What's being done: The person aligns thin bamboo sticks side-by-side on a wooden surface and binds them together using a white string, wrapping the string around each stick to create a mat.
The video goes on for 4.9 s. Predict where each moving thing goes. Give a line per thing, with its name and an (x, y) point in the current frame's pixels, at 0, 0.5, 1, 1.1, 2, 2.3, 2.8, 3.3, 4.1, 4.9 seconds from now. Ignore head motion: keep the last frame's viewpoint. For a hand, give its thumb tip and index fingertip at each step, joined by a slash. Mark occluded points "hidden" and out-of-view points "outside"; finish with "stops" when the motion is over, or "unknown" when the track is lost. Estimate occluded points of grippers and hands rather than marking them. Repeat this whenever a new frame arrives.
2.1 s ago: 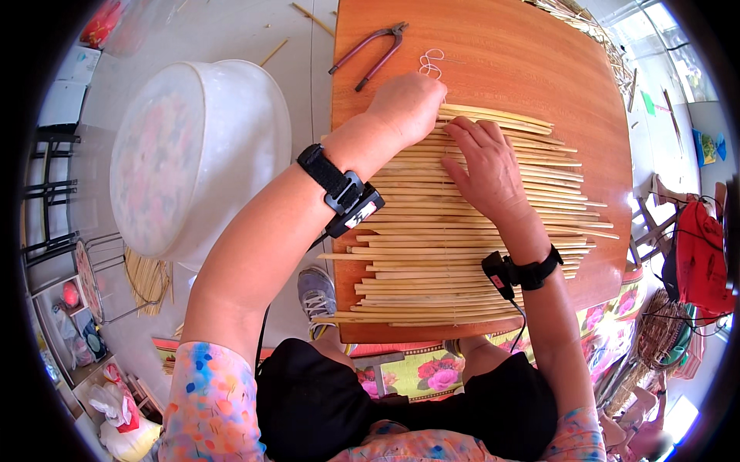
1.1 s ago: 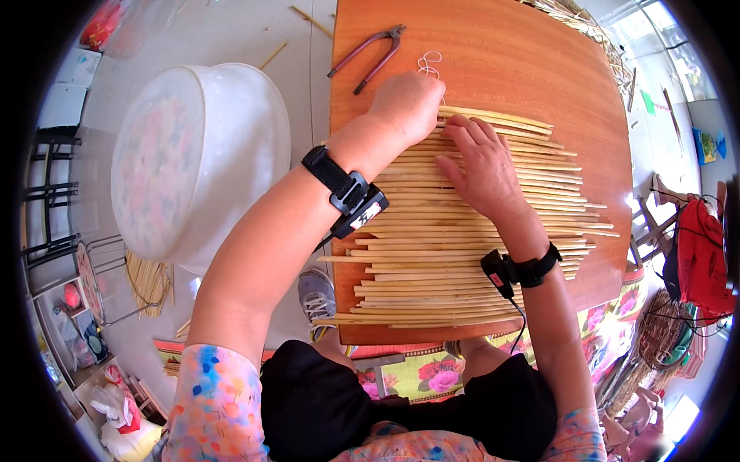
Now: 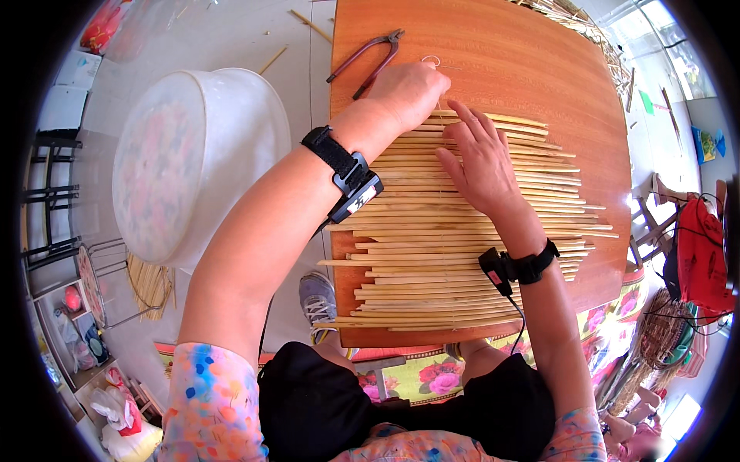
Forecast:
left hand: (430, 95)/(428, 96) (440, 91)/(437, 92) (430, 139)/(444, 95) (437, 188)/(449, 124) (426, 229)/(452, 173) (420, 157)/(438, 121) (429, 175)/(452, 143) (430, 174)/(452, 141) (425, 177)/(441, 157) (407, 204)/(420, 194)
right hand: (439, 152)/(451, 135) (434, 161)/(454, 145) (493, 165)/(515, 152) (490, 173)/(509, 147) (452, 188)/(466, 143) (452, 210)/(459, 184) (442, 229)/(454, 209) (439, 232)/(456, 209) (452, 228)/(469, 214) (454, 253)/(467, 239)

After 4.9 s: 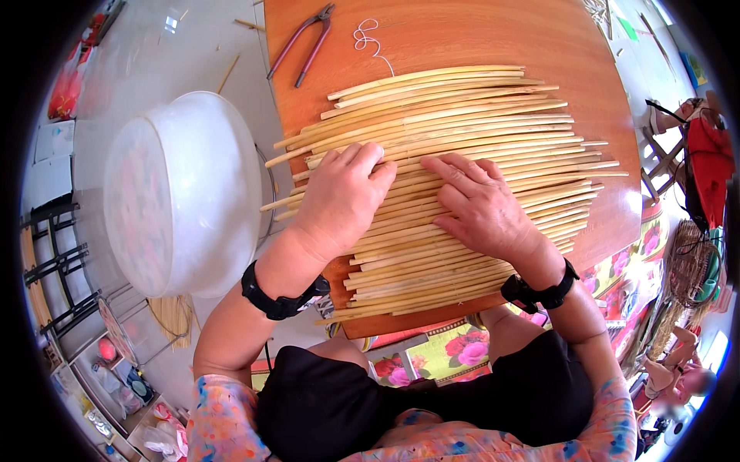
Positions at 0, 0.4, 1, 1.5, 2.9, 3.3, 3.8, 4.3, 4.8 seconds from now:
left hand: (378, 180)/(389, 166) (388, 162)/(388, 156) (374, 157)/(376, 150) (303, 183)/(297, 182) (316, 181)/(311, 181) (318, 182)/(313, 180) (315, 180)/(308, 179) (313, 177)/(305, 178) (365, 171)/(382, 158)
right hand: (444, 220)/(453, 203) (438, 208)/(439, 186) (435, 197)/(430, 172) (442, 193)/(434, 169) unknown

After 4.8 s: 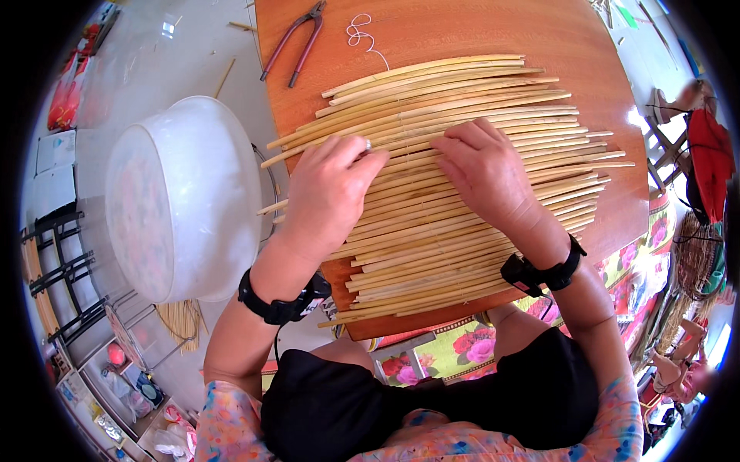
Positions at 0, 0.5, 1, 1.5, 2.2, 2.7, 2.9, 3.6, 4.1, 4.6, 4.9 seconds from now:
left hand: (365, 170)/(381, 156) (375, 166)/(396, 149) (390, 164)/(397, 149) (405, 237)/(411, 165) (408, 246)/(400, 159) (408, 231)/(394, 140) (406, 227)/(394, 141) (408, 235)/(403, 154) (410, 234)/(393, 145) (411, 202)/(389, 140) (397, 175)/(391, 145)
right hand: (446, 159)/(440, 147) (438, 187)/(428, 154) (438, 176)/(422, 147) (441, 197)/(432, 148) (434, 214)/(430, 149) (422, 204)/(425, 142) (417, 208)/(423, 142) (421, 206)/(424, 141) (420, 204)/(422, 140) (424, 133)/(420, 117) (414, 122)/(416, 112)

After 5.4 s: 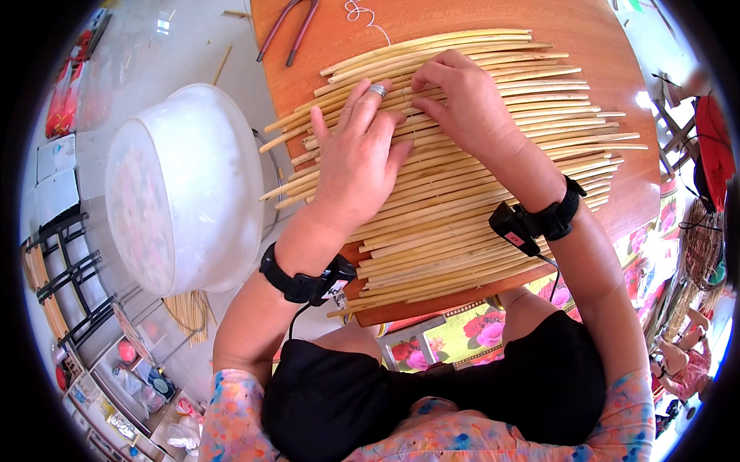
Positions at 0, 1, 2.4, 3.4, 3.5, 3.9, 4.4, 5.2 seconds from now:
left hand: (402, 146)/(398, 122) (406, 148)/(405, 118) (407, 149)/(410, 116) stops
right hand: (420, 99)/(421, 86) (422, 87)/(429, 81) (423, 86)/(428, 79) (423, 82)/(423, 84) (424, 81)/(425, 82) (425, 71)/(421, 64) (419, 65)/(423, 64) (415, 68)/(425, 61)

